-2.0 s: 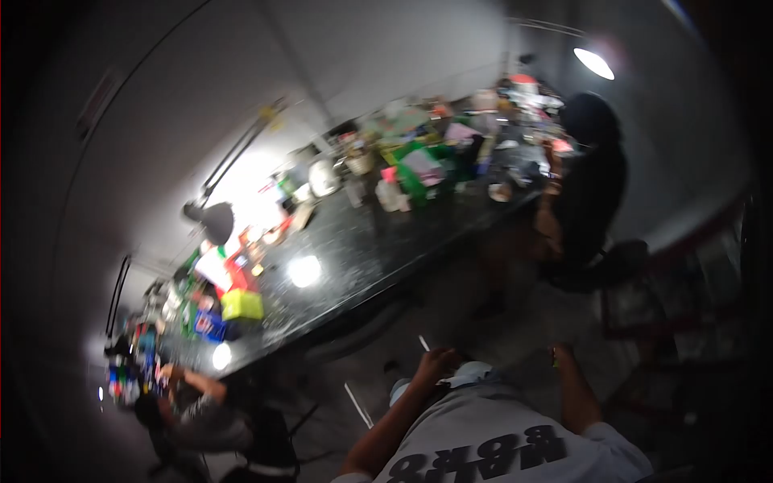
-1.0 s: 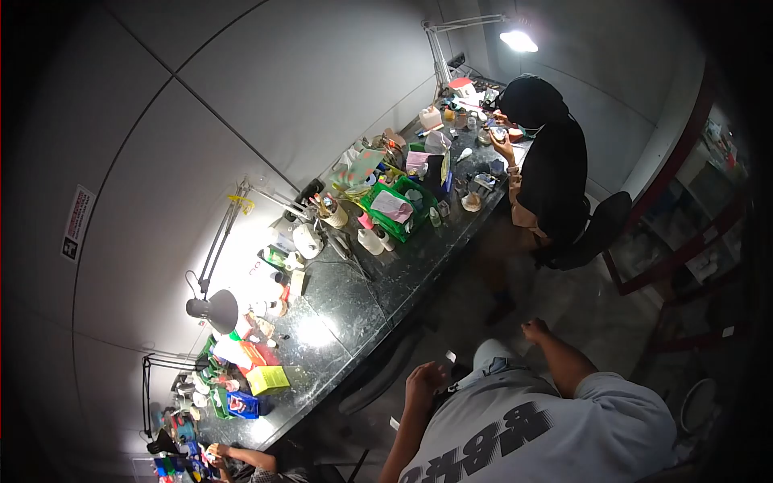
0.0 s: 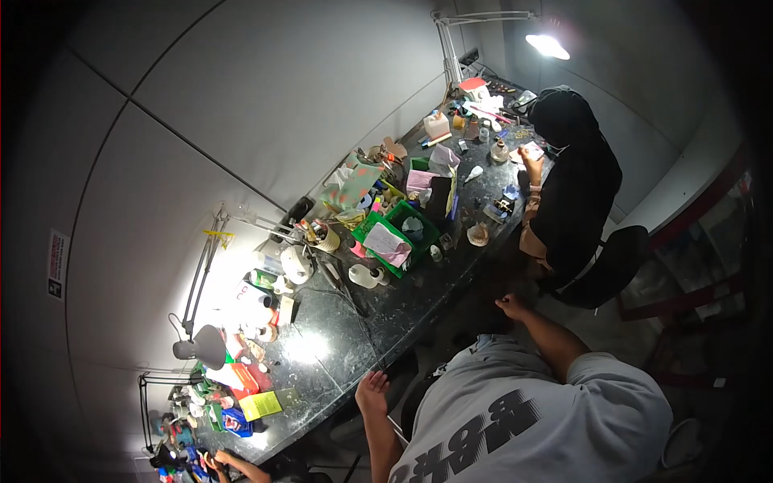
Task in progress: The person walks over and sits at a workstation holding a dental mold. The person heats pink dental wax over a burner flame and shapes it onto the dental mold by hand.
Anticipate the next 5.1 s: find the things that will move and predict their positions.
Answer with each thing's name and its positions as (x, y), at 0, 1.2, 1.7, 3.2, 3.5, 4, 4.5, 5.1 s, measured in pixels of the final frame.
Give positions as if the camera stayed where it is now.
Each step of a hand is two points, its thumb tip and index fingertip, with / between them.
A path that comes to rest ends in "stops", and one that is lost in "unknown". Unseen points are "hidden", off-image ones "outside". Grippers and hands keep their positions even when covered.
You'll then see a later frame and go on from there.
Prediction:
left hand: (366, 373)/(373, 369) (378, 392)/(376, 391) stops
right hand: (494, 299)/(502, 300) (465, 269)/(478, 278) (467, 268)/(480, 276) stops

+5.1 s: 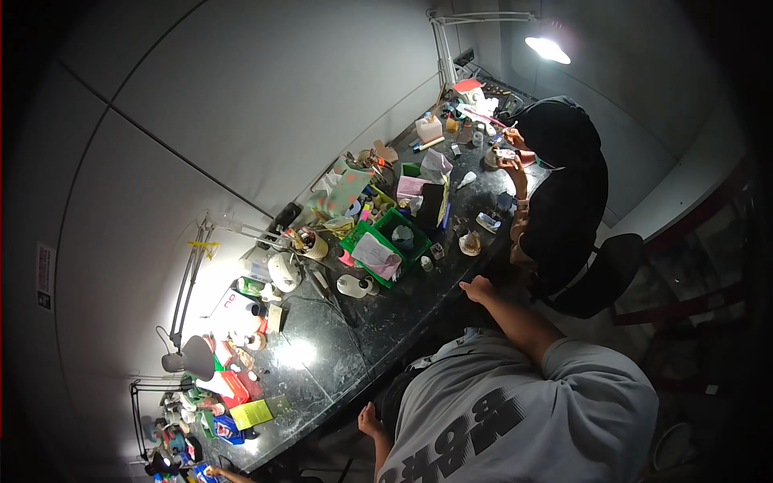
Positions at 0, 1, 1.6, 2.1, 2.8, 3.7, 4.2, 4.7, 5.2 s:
green lighter: hidden hidden hidden (417, 371) (432, 378) (430, 375) (431, 374) (436, 373) (442, 370)
left hand: (367, 403)/(366, 402) (367, 400)/(363, 400) (303, 374)/(314, 345) (345, 351)/(390, 323) (374, 335)/(425, 313) (384, 335)/(426, 312) (386, 337)/(427, 310) (393, 335)/(435, 307) (401, 330)/(435, 305)
right hand: (459, 280)/(474, 283) (459, 279)/(474, 283) (417, 296)/(419, 302) (398, 346)/(384, 361) (433, 355)/(420, 339) (398, 369)/(390, 375) (395, 356)/(380, 359) (407, 366)/(399, 370) (408, 362)/(401, 365)

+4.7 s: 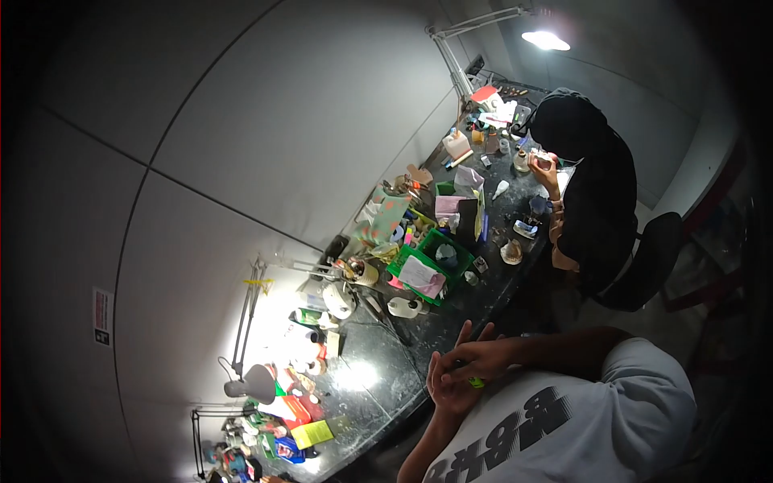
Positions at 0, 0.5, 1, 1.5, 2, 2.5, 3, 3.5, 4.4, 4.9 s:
green lighter: (476, 383) (482, 379) (481, 382) (479, 389) (472, 412) (447, 457) (453, 466) (453, 463) (445, 456) (455, 447)
right hand: (447, 378)/(441, 382) (449, 374)/(444, 377) (453, 377)/(447, 380) (451, 382)/(440, 382) (444, 409)/(431, 411) (420, 451)/(415, 450) (427, 459)/(422, 454) (427, 458)/(422, 454) (421, 438)/(408, 439) (427, 433)/(421, 435)

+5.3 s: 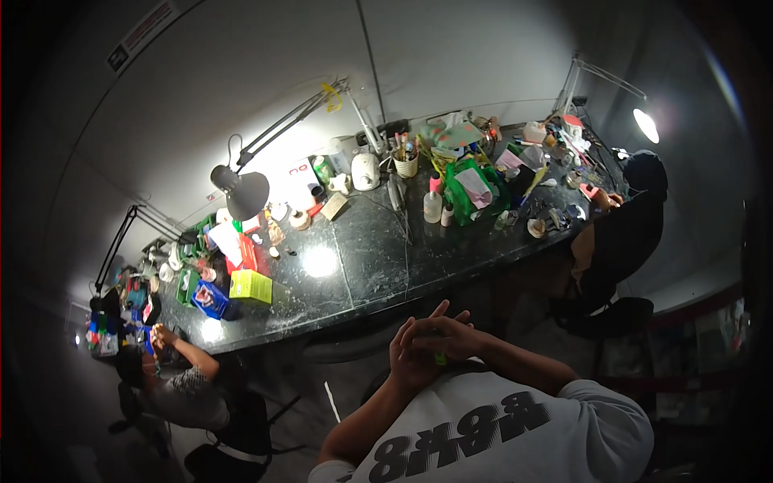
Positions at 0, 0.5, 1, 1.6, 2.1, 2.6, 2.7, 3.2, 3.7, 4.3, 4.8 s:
green lighter: (440, 359) (450, 358) (466, 349) (468, 345) (464, 349) (453, 351) (448, 352) (437, 352) (431, 350) (450, 328) (466, 267)
left hand: (413, 314)/(447, 300) (422, 313)/(457, 299) (447, 302)/(479, 292) (446, 296)/(479, 286) (437, 300)/(471, 288) (424, 303)/(455, 291) (419, 305)/(451, 291) unknown
right hand: (416, 340)/(407, 342) (427, 339)/(415, 339) (445, 328)/(435, 328) (446, 322)/(435, 320) (445, 322)/(446, 313) (427, 327)/(422, 326) (423, 333)/(417, 333) (407, 336)/(400, 336) (404, 332)/(397, 333) (437, 294)/(427, 309) (456, 240)/(448, 258)

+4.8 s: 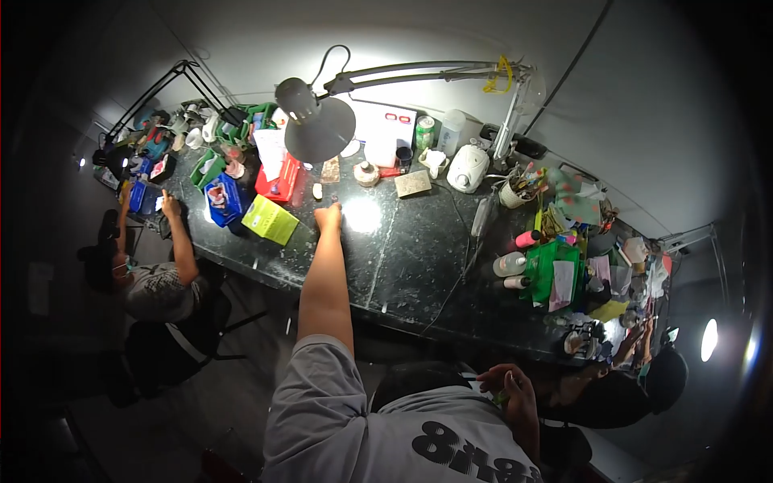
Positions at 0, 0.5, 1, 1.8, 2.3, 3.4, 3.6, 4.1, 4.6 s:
small dark dental mold: (335, 200) (339, 197) (416, 282) outside outside outside outside outside outside
green lighter: (500, 396) (514, 370) (476, 414) outside outside outside outside outside outside
left hand: (338, 202)/(333, 208) (341, 198)/(336, 200) (413, 286)/(398, 272) outside outside outside outside outside outside
right hand: (513, 365)/(493, 369) (518, 338)/(503, 345) (481, 384)/(464, 385) outside/(509, 463) outside outside outside outside outside

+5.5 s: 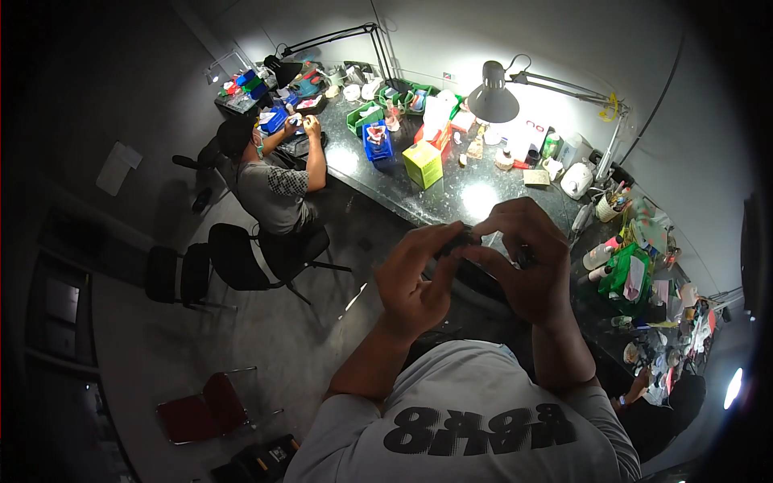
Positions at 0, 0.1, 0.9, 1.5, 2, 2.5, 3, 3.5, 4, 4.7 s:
small dark dental mold: (460, 240) (466, 244) (482, 260) (493, 267) (490, 267) (498, 269) (499, 272) (501, 271) (494, 273) (490, 274)
left hand: (455, 246)/(453, 222) (458, 247)/(462, 222) (475, 267)/(483, 251) (483, 279)/(490, 258) (486, 277)/(489, 252) (492, 282)/(496, 252) (492, 287)/(496, 255) (487, 293)/(497, 253) (485, 291)/(492, 257) (489, 284)/(491, 257)
right hand: (474, 251)/(484, 226) (478, 252)/(490, 232) (485, 272)/(493, 261) (494, 274)/(499, 261) (497, 276)/(502, 266) (503, 280)/(509, 269) (506, 284)/(510, 274) (509, 280)/(512, 273) (502, 281)/(505, 272) (499, 280)/(501, 271)

